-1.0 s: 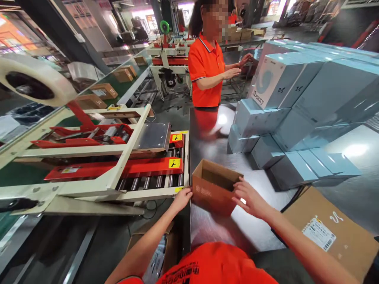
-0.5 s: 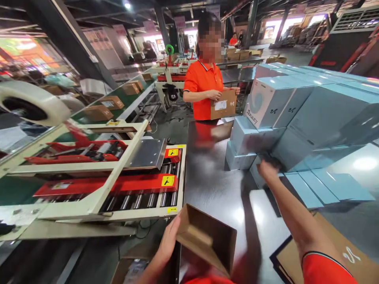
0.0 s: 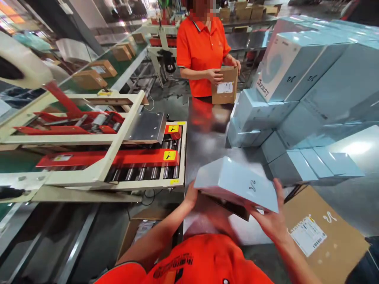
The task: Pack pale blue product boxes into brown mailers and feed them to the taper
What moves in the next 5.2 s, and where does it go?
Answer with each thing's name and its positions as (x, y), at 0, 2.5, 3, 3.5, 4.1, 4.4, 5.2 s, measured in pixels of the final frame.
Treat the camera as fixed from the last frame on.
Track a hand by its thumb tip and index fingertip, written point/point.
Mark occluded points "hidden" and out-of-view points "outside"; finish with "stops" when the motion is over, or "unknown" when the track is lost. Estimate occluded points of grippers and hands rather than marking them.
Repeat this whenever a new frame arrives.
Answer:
brown cardboard mailer: (320, 233) (291, 243) (246, 205) (229, 193) (223, 200) (208, 199) (219, 201)
pale blue product box: (291, 168) (291, 168) (291, 168) (291, 168) (291, 168) (291, 168) (236, 177)
right hand: (248, 204)/(273, 179) (303, 227)/(325, 207) (235, 209)/(243, 191) (237, 215)/(243, 199) (241, 188)/(243, 198) (218, 215)/(221, 213) (252, 201)/(270, 179)

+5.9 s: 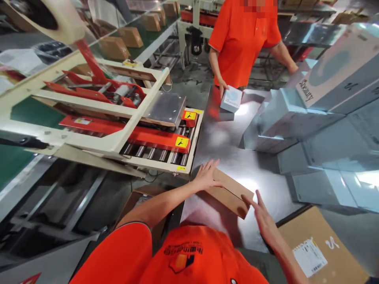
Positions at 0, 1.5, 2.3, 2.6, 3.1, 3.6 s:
brown cardboard mailer: (317, 252) (283, 240) (230, 216) (223, 215) (228, 185) (237, 191)
left hand: (224, 188)/(220, 161) (261, 217)/(261, 214) (222, 192)/(216, 180) (217, 198)/(214, 188) (215, 163)/(217, 157) (225, 165)/(223, 160)
right hand: (247, 211)/(244, 197) (325, 270)/(336, 266) (258, 226)/(252, 215) (248, 198)/(241, 203) (235, 210)/(229, 206) (328, 188)/(334, 180)

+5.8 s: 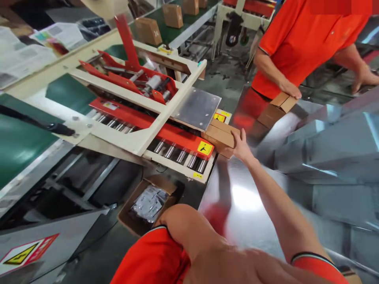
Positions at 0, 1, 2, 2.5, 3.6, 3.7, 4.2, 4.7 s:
brown cardboard mailer: hidden outside (245, 222) (250, 210) (260, 258) (258, 261) (268, 268) (261, 235)
pale blue product box: outside outside hidden hidden (267, 231) (259, 223) (270, 235) hidden
right hand: (224, 150)/(232, 133) outside unknown

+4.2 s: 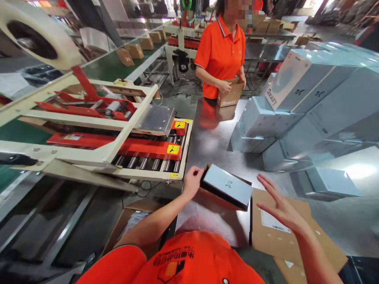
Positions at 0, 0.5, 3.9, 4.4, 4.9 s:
brown cardboard mailer: (224, 201) (224, 191) hidden hidden hidden
brown cardboard mailer: (284, 225) (284, 225) (210, 194) (209, 205) (214, 198)
pale blue product box: (293, 81) (293, 81) (255, 99) (211, 193) hidden
left hand: (203, 169)/(202, 174) (217, 186)/(214, 165) (195, 173)/(197, 172) (195, 176)/(194, 175) (212, 190)/(210, 175)
right hand: (252, 203)/(251, 180) (249, 200)/(238, 193) (262, 118)/(286, 86) (236, 204)/(245, 181) (231, 208)/(227, 194)

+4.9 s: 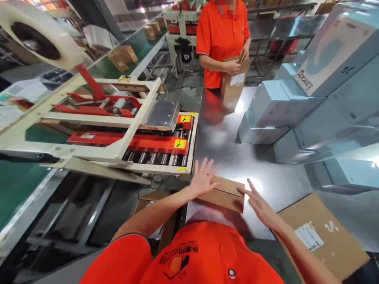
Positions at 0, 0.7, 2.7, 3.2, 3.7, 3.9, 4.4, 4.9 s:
brown cardboard mailer: (222, 194) (187, 127) hidden hidden hidden hidden hidden hidden
brown cardboard mailer: (320, 237) (320, 237) (227, 174) (219, 173) (227, 186) (230, 191) (226, 174) (235, 167)
pale blue product box: (269, 105) (269, 105) (269, 105) (267, 106) (247, 175) (230, 188) (231, 184) hidden
left hand: (220, 184)/(218, 169) (225, 182)/(227, 186) (204, 182)/(206, 173) (205, 149)/(208, 153) unknown
right hand: (241, 203)/(236, 189) (198, 140)/(198, 128) (252, 174)/(249, 170) (258, 88)/(265, 78) (261, 186)/(272, 165) (257, 201)/(256, 183) (238, 187)/(234, 178) (235, 176)/(241, 163)

